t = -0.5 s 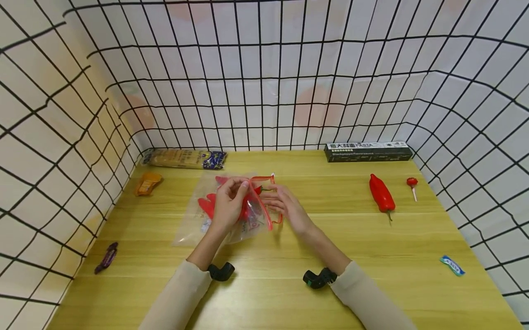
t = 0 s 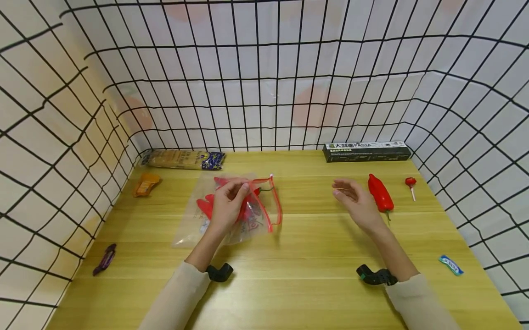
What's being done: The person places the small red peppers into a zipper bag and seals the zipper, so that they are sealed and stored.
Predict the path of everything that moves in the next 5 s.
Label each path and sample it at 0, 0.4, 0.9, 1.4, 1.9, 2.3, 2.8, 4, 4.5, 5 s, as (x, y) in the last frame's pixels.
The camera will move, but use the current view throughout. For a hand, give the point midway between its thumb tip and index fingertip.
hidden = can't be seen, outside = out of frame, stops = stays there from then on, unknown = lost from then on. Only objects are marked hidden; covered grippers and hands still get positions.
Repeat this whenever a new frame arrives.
clear zipper bag of red peppers: (231, 210) (232, 210) (231, 210) (231, 211) (231, 210) (231, 209) (230, 209) (231, 210) (237, 209) (272, 200)
small red pepper: (380, 193) (381, 192) (385, 194) (369, 191) (300, 194) (273, 196) (260, 189) hidden hidden hidden
left hand: (253, 184) (255, 184) (256, 184) (255, 185) (255, 184) (252, 183) (253, 183) (252, 183) (247, 177) (255, 165)
right hand: (338, 186) (375, 191) (383, 196) (373, 194) (315, 198) (286, 198) (273, 190) (274, 182) (288, 202) (298, 150)

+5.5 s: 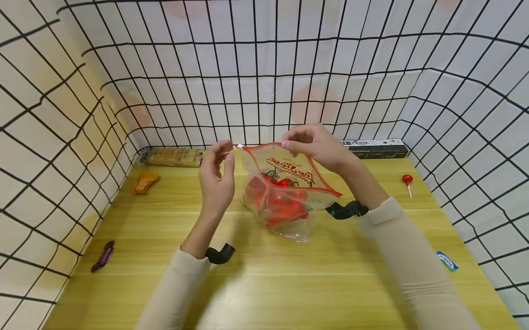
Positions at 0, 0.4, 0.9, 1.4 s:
clear zipper bag of red peppers: (283, 191) (280, 190) (273, 200) hidden
left hand: (241, 150) (247, 153) (262, 156) unknown
right hand: (286, 147) (289, 141) (265, 154) unknown

